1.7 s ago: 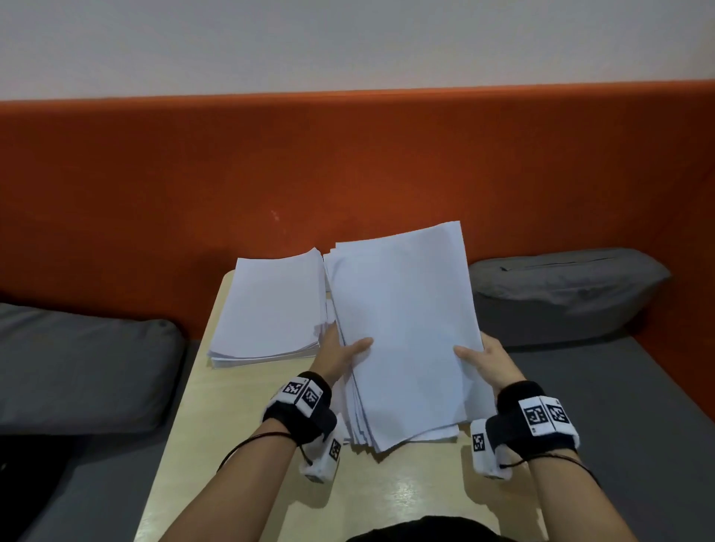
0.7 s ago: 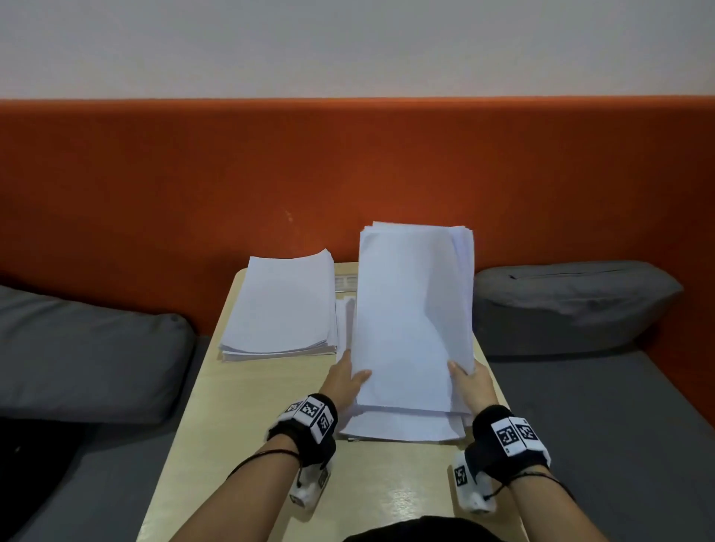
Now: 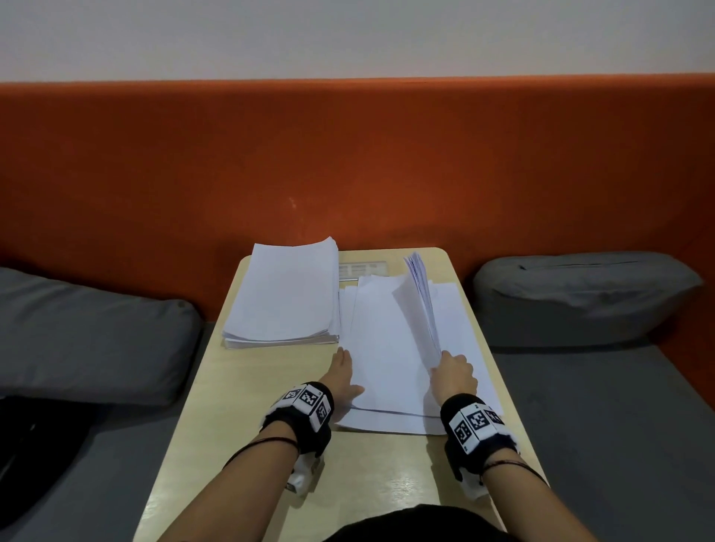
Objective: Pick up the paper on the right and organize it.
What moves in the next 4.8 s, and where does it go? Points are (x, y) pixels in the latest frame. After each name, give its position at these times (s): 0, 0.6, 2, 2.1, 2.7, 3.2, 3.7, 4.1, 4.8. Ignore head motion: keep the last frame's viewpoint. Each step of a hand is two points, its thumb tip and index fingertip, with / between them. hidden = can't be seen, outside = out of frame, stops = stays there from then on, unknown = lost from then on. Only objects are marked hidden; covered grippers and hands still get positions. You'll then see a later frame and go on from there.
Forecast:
sheaf of white paper: (393, 341) (401, 345) (413, 311) (413, 312) (410, 309) (410, 311) (408, 303) (413, 272) (404, 349)
left hand: (358, 386)/(339, 353) (358, 389)/(338, 354) (364, 269)/(353, 256) (362, 262)/(349, 247) (349, 211)/(350, 229) (341, 226)/(331, 213) (376, 252)/(351, 245) (332, 220)/(339, 234) (364, 356)/(348, 340)
right hand: (440, 368)/(443, 358) (445, 365)/(455, 357) (456, 290)/(458, 281) (460, 284)/(456, 279) (480, 226)/(482, 256) (472, 224)/(467, 229) (453, 269)/(455, 265) (471, 245)/(467, 243) (439, 351)/(443, 348)

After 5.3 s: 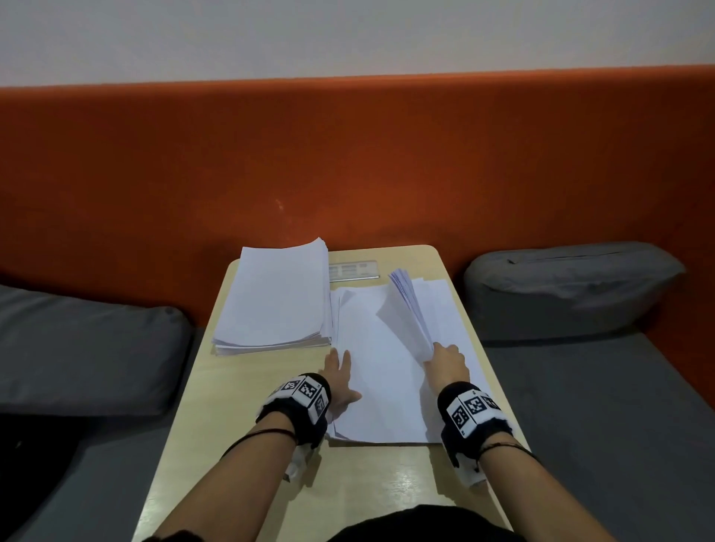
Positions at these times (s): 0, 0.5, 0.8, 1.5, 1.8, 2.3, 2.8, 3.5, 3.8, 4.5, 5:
sheaf of white paper: (388, 360) (386, 361) (385, 361) (393, 360) (393, 323) (412, 245) (407, 294) (388, 348) (383, 349) (388, 348) (398, 288)
left hand: (357, 395)/(343, 352) (357, 396)/(343, 353) (357, 396)/(342, 353) (357, 393)/(341, 351) (360, 337)/(334, 314) (359, 254)/(358, 249) (359, 246)/(362, 257) (362, 377)/(332, 347) (362, 392)/(335, 352) (363, 390)/(334, 352) (362, 308)/(356, 302)
right hand: (431, 360)/(434, 351) (435, 360)/(435, 351) (436, 362)/(436, 356) (428, 358)/(449, 343) (448, 330)/(439, 311) (452, 270)/(456, 252) (451, 263)/(452, 254) (430, 362)/(438, 361) (432, 367)/(436, 363) (432, 366)/(438, 360) (449, 312)/(452, 282)

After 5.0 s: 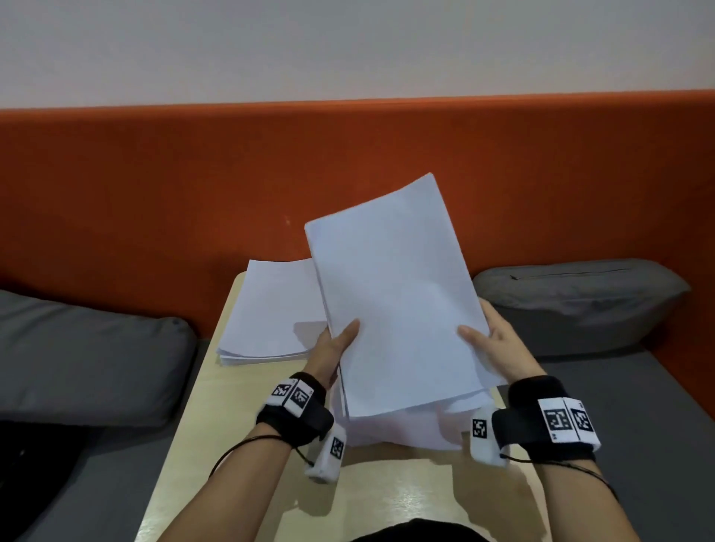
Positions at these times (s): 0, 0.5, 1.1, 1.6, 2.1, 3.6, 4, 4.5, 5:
sheaf of white paper: (400, 302) (386, 317) (392, 352) (394, 316) (402, 313) (385, 371) (386, 371) (390, 306) (393, 325)
left hand: (365, 321)/(359, 315) (334, 320)/(376, 328) (353, 335)/(342, 325) (345, 336)/(337, 309) (351, 285)/(338, 276) (354, 393)/(328, 354) (356, 389)/(326, 354) (351, 309)/(352, 300) (361, 281)/(353, 272)
right hand: (450, 326)/(453, 296) (426, 323)/(413, 296) (440, 369)/(451, 366) (441, 350)/(440, 336) (441, 297)/(442, 287) (431, 379)/(440, 368) (433, 373)/(432, 363) (440, 320)/(446, 283) (439, 281)/(441, 279)

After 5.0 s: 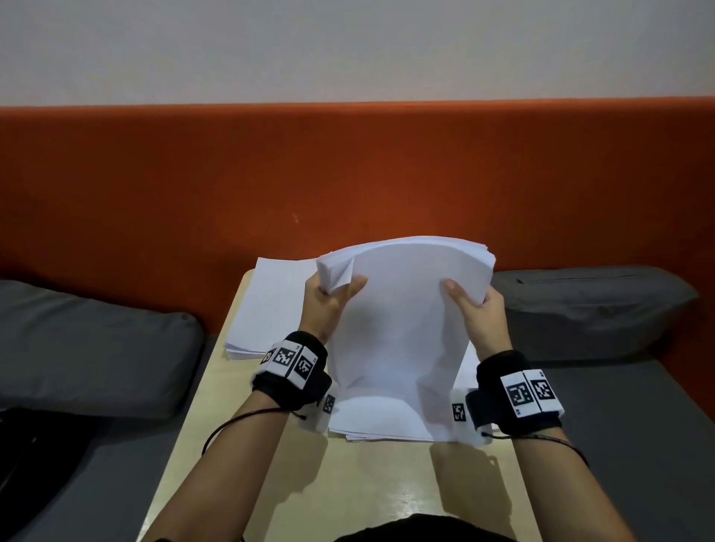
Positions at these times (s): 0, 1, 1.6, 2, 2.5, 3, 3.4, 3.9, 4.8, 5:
sheaf of white paper: (399, 322) (402, 328) (395, 331) (408, 323) (390, 372) (389, 372) (391, 372) (400, 359) (411, 316) (409, 329)
left hand: (369, 278)/(361, 269) (334, 234)/(333, 232) (334, 293)/(335, 291) (345, 311)/(357, 327) (370, 391)/(343, 359) (371, 394)/(346, 360) (371, 394)/(346, 359) (379, 385)/(347, 350) (365, 314)/(356, 308) (360, 322)/(354, 308)
right hand: (446, 280)/(448, 278) (474, 235)/(452, 253) (424, 324)/(430, 314) (443, 342)/(443, 335) (432, 372)/(431, 370) (432, 371)/(432, 365) (431, 373)/(430, 369) (440, 360)/(431, 344) (435, 337)/(437, 328) (445, 340)/(446, 331)

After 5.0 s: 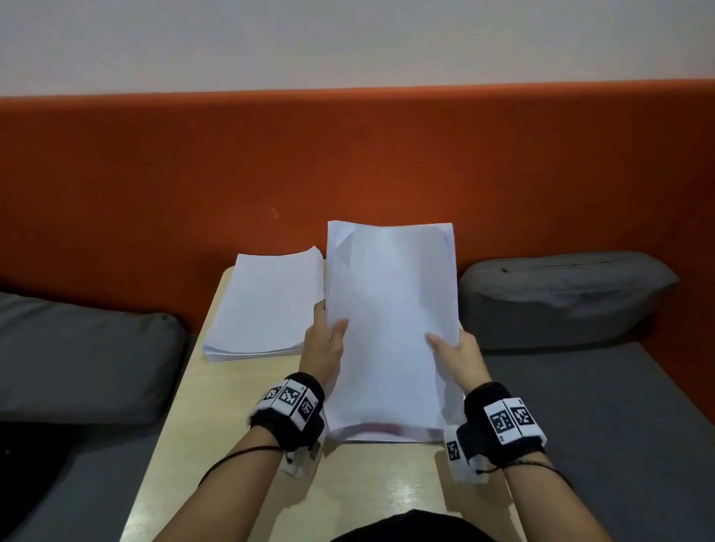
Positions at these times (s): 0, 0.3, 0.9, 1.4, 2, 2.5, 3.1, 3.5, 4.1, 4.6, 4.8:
sheaf of white paper: (392, 325) (381, 378) (379, 374) (400, 311) (395, 345) (395, 294) (385, 317) (391, 280) (412, 328) (395, 361) (392, 361)
left hand: (342, 320)/(335, 305) (348, 373)/(323, 351) (349, 375)/(327, 357) (349, 301)/(332, 273) (342, 340)/(339, 310) (340, 276)/(314, 260) (342, 268)/(321, 253) (325, 260)/(322, 244) (347, 351)/(340, 343) (369, 392)/(340, 350) (366, 392)/(338, 348)
right hand: (429, 335)/(431, 325) (423, 369)/(430, 366) (420, 366)/(418, 358) (443, 319)/(451, 297) (440, 341)/(437, 331) (426, 297)/(427, 287) (424, 294)/(428, 285) (433, 281)/(434, 277) (448, 343)/(451, 344) (442, 362)/(445, 360) (439, 362)/(441, 361)

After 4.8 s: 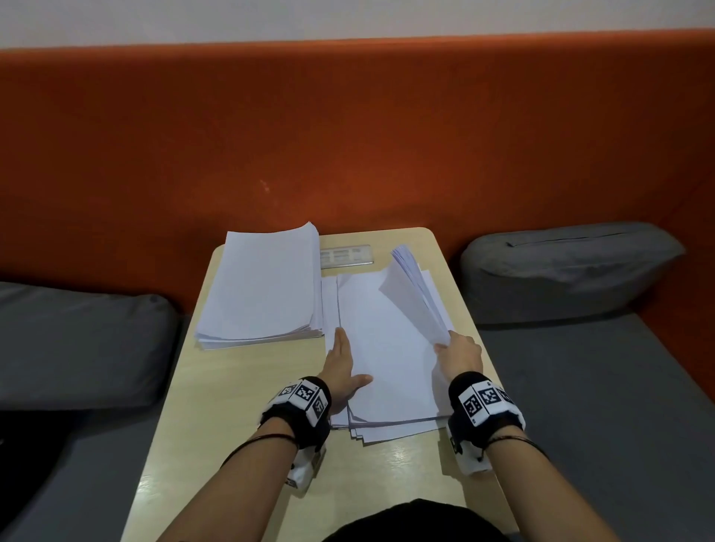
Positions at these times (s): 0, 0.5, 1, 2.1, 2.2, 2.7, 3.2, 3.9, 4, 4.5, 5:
sheaf of white paper: (394, 344) (396, 345) (400, 347) (408, 283) (406, 270) (396, 303) (397, 306) (395, 272) (395, 284) (391, 340) (388, 340)
left hand: (369, 377)/(339, 332) (370, 373)/(335, 331) (360, 348)/(337, 336) (351, 293)/(354, 267) (346, 285)/(345, 257) (341, 262)/(325, 242) (329, 222)/(333, 227) (335, 267)/(327, 252) (338, 273)/(329, 258) (352, 355)/(327, 350) (354, 359)/(330, 341)
right hand: (444, 344)/(445, 343) (441, 349)/(447, 345) (437, 351)/(452, 350) (441, 306)/(441, 293) (443, 291)/(443, 276) (434, 271)/(438, 265) (459, 232)/(451, 232) (431, 291)/(432, 283) (431, 298)/(434, 291) (430, 350)/(441, 344) (431, 350)/(444, 342)

